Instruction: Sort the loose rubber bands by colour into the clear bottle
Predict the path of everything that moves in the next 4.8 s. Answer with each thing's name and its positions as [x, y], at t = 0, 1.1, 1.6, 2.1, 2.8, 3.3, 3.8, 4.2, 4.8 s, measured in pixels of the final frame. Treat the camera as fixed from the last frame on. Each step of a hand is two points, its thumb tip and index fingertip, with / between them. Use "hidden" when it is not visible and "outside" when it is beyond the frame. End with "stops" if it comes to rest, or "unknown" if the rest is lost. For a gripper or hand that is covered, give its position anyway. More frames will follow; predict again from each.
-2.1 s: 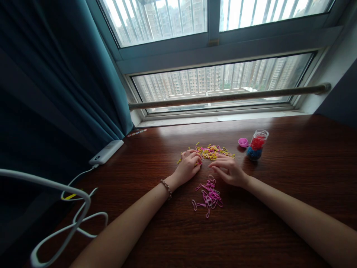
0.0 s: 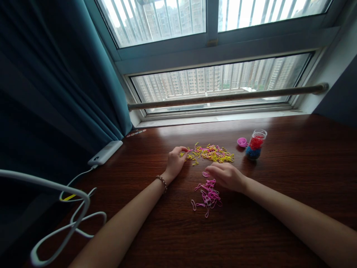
pink rubber band: [188, 153] [173, 196] [173, 196] [173, 196] [181, 190] [194, 191] stops
left hand: [189, 152]/[189, 152] [192, 158]/[198, 153] [191, 157]/[196, 153] [191, 157]/[196, 154] [190, 156]/[197, 151] [201, 163]/[199, 164] [205, 168]/[206, 165] [205, 167]/[206, 161] [198, 160]/[199, 160]
right hand: [214, 168]/[209, 167] [220, 154]/[216, 154] [217, 159]/[212, 158] [208, 179]/[204, 176] [181, 233]/[179, 204] [214, 156]/[210, 156] [211, 163]/[206, 157] [216, 155]/[210, 152] [219, 153]/[217, 153]

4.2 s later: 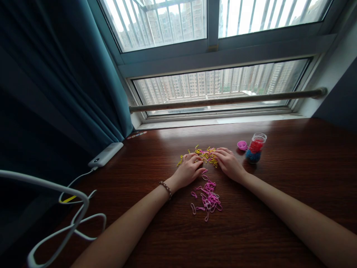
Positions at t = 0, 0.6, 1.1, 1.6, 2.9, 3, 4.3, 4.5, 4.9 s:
left hand: [205, 170]/[206, 164] [199, 162]/[200, 163] [204, 174]/[206, 174] [198, 160]/[203, 153] [201, 160]/[203, 159] [206, 166]/[208, 165] [202, 162]/[204, 162] [201, 161]/[205, 161] [200, 159]/[203, 157]
right hand: [216, 158]/[211, 155] [220, 156]/[217, 156] [217, 163]/[212, 163] [217, 162]/[209, 159] [222, 155]/[216, 152] [227, 151]/[222, 148] [220, 153]/[222, 153] stops

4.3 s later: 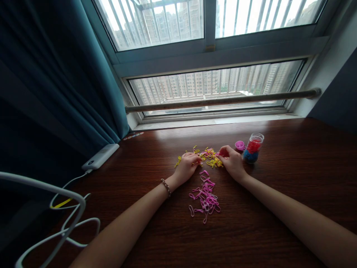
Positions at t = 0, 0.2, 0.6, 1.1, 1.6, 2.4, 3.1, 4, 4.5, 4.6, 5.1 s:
left hand: [200, 163]/[202, 162] [199, 162]/[202, 162] [198, 159]/[201, 157] [207, 174]/[208, 173] [190, 153]/[192, 149] [193, 156]/[192, 151] [194, 157]/[196, 154] [199, 164]/[203, 163] [197, 159]/[200, 156] [198, 159]/[201, 157] [195, 156]/[197, 156]
right hand: [218, 154]/[220, 154] [218, 154]/[219, 154] [220, 153]/[217, 153] [221, 150]/[219, 149] [204, 181]/[205, 181] [227, 146]/[223, 149] [225, 149]/[220, 151] [215, 157]/[212, 156] [204, 180]/[201, 183] [206, 174]/[203, 179] [223, 149]/[218, 156]

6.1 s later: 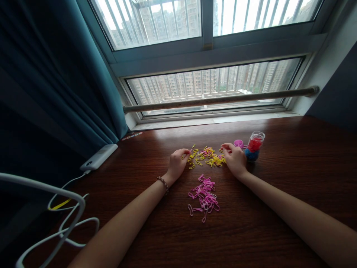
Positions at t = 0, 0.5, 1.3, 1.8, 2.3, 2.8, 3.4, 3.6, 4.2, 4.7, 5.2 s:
left hand: [190, 154]/[191, 154] [201, 167]/[203, 167] [201, 165]/[204, 161] [203, 164]/[204, 152] [201, 161]/[200, 155] [196, 156]/[199, 155] [193, 155]/[192, 155] [196, 157]/[196, 156] [203, 164]/[204, 159] [203, 163]/[204, 153] [200, 161]/[202, 158]
right hand: [225, 149]/[222, 147] [221, 154]/[219, 152] [209, 167]/[204, 167] [220, 154]/[216, 151] [219, 156]/[215, 157] [219, 154]/[212, 153] [206, 184]/[196, 182] [211, 167]/[204, 164] [212, 155]/[210, 148] [217, 152]/[213, 151] [219, 153]/[215, 152]

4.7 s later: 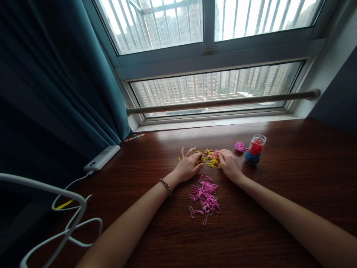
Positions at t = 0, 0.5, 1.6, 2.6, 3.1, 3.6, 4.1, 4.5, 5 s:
left hand: [204, 165]/[206, 155] [202, 163]/[204, 160] [202, 169]/[207, 168] [199, 160]/[201, 160] [205, 172]/[207, 171] [203, 166]/[204, 165] [207, 169]/[205, 163] [205, 166]/[205, 167] [206, 168]/[206, 170]
right hand: [219, 154]/[214, 153] [221, 155]/[216, 154] [221, 154]/[218, 151] [206, 183]/[203, 181] [218, 159]/[213, 155] [219, 156]/[215, 155] [213, 161]/[210, 161] [212, 163]/[210, 164] [209, 166]/[208, 167]

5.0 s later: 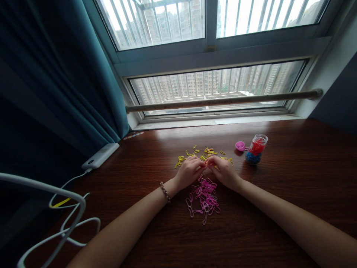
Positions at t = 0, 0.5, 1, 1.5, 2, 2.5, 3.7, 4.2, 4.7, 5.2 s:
pink rubber band: hidden hidden hidden hidden hidden [211, 156] [206, 163] [203, 165] [206, 173] hidden
left hand: [206, 168]/[206, 169] [193, 157]/[192, 156] [206, 169]/[205, 169] [196, 158]/[197, 160] [207, 182]/[201, 185] [204, 165]/[206, 163] [206, 167]/[207, 166] [202, 165]/[204, 167] [205, 172]/[204, 177] [202, 165]/[204, 169]
right hand: [209, 166]/[208, 167] [213, 160]/[212, 158] [209, 166]/[208, 168] [207, 173]/[205, 173] [219, 157]/[214, 156] [217, 158]/[213, 157] [210, 165]/[208, 166] [206, 167]/[208, 169] [220, 152]/[216, 155] [216, 160]/[209, 160]

